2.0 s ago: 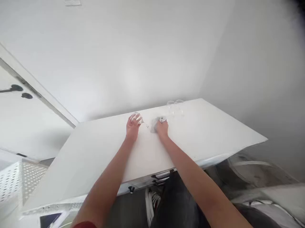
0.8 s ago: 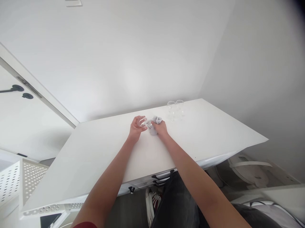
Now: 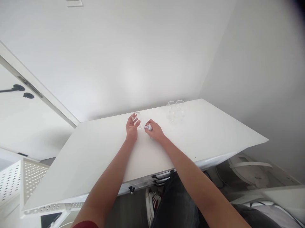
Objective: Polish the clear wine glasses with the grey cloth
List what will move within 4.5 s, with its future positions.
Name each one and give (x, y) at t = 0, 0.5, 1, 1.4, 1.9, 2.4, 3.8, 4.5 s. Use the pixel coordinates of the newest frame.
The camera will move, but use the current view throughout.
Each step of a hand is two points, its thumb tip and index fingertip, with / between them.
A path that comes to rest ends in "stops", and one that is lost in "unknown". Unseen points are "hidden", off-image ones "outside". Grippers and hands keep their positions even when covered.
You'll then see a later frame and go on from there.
grey cloth: (149, 128) (144, 133) (156, 127) (158, 126) (156, 123) (144, 135) (147, 135) (147, 138)
clear wine glass: (137, 121) (141, 121) (161, 114) (164, 113) stops
left hand: (140, 121)/(136, 115) (142, 122)/(138, 114) (137, 119)/(141, 122) (140, 119)/(137, 130) (143, 121)/(138, 130) (145, 123)/(138, 130) (147, 123)/(147, 126) (148, 125)/(147, 130)
right hand: (146, 129)/(144, 128) (146, 136)/(143, 132) (156, 129)/(157, 126) (158, 128)/(160, 125) (155, 126)/(156, 123) (144, 139)/(143, 138) (147, 126)/(144, 124) (168, 104)/(168, 103)

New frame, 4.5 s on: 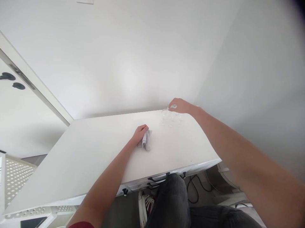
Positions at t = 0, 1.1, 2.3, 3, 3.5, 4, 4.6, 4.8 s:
grey cloth: (147, 140) (142, 151) hidden hidden (142, 151) (156, 133) (155, 132) (158, 127)
clear wine glass: (165, 117) (161, 118) (105, 130) (92, 132) stops
clear wine glass: hidden hidden hidden (117, 127) (119, 126) (157, 120) (146, 125) (145, 123)
bunch of clear wine glasses: (174, 115) (170, 119) (115, 127) (103, 129) stops
left hand: (148, 127)/(147, 132) (155, 144)/(150, 147) unknown
right hand: (168, 108)/(168, 107) (162, 112)/(160, 106) (105, 124)/(106, 116) (93, 120)/(95, 112) (118, 130)/(120, 127) (163, 114)/(163, 119) (155, 124)/(153, 126) (160, 121)/(160, 121)

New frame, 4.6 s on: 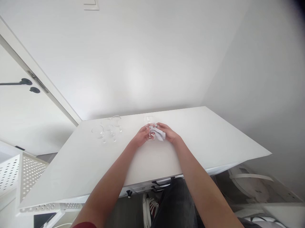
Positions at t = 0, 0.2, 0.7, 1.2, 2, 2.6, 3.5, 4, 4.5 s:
grey cloth: (159, 134) (162, 128) (158, 129) (156, 145) (141, 152) (168, 118) (157, 127) (163, 125) (163, 124)
clear wine glass: (150, 126) (148, 124) (142, 121) (145, 122) (149, 123) (149, 122) (153, 129) (158, 126) (158, 124)
left hand: (150, 128)/(155, 127) (149, 127)/(152, 124) (144, 122)/(147, 120) (147, 125)/(149, 121) (152, 128)/(150, 121) (151, 127)/(146, 119) (151, 133)/(152, 126) (149, 126)/(146, 126) (148, 125)/(145, 128)
right hand: (159, 126)/(157, 127) (164, 123)/(165, 122) (164, 122)/(163, 123) (162, 134)/(153, 138) (147, 132)/(145, 138) (170, 119)/(169, 119) (155, 133)/(156, 118) (159, 126)/(162, 114) (159, 126)/(161, 117)

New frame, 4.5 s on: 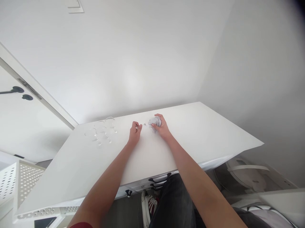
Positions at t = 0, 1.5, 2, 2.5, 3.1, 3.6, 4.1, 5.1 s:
grey cloth: (156, 122) (154, 130) (152, 130) (152, 126) (154, 126) (154, 124) stops
right hand: (152, 125)/(154, 116) (149, 129)/(149, 123) stops

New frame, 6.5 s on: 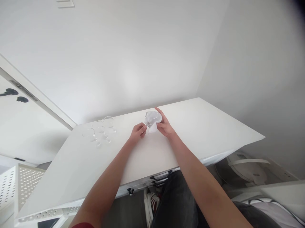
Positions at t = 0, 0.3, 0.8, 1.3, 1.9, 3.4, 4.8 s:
grey cloth: (153, 120) (155, 117) (153, 119) (152, 118) (149, 122) (148, 131) (150, 123)
clear wine glass: (151, 118) (153, 117) (150, 118) (151, 120) (146, 119) (139, 122) (137, 121)
left hand: (147, 126)/(145, 131) (147, 126)/(144, 130) (146, 126)/(143, 130) (146, 128)/(144, 130) (147, 127)/(145, 130) (140, 123)/(141, 119) (138, 122)/(133, 117)
right hand: (156, 124)/(156, 108) (155, 121)/(158, 108) (153, 122)/(152, 112) (147, 125)/(150, 125) (152, 118)/(146, 120) (145, 125)/(145, 128) (149, 119)/(147, 121)

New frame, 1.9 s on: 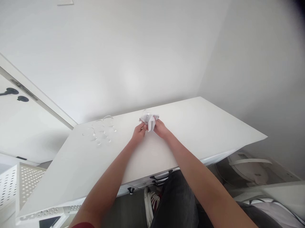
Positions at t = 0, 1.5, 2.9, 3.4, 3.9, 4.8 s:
grey cloth: (150, 122) (149, 131) (150, 122) (159, 120) (160, 118) (156, 120)
clear wine glass: (147, 118) (139, 122) (137, 121) (143, 122) stops
left hand: (147, 127)/(146, 130) (141, 122)/(141, 118) (138, 122)/(133, 116) (148, 126)/(145, 119) stops
right hand: (152, 117)/(146, 119) (146, 124)/(145, 127) (149, 119)/(148, 120) (152, 119)/(155, 119) stops

